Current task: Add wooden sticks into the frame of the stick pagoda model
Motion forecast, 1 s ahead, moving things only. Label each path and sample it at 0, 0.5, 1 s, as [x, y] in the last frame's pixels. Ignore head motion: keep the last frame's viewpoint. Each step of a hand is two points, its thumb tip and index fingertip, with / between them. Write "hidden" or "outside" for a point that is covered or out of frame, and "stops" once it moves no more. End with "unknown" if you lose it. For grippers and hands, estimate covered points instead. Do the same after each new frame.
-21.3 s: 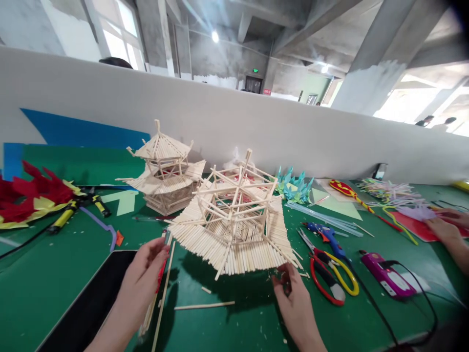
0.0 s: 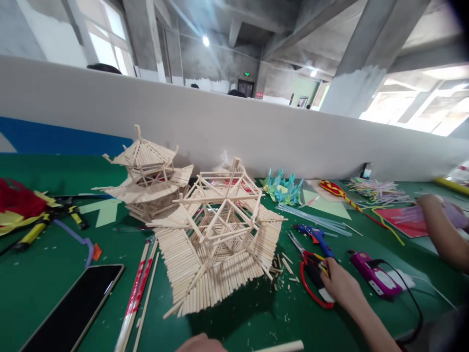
short wooden stick: hidden [266, 287] [268, 264]
red and yellow scissors: [312, 270] [350, 293] [293, 312]
right hand: [324, 271]/[321, 268] [356, 313]/[341, 278] [288, 335]/[290, 294]

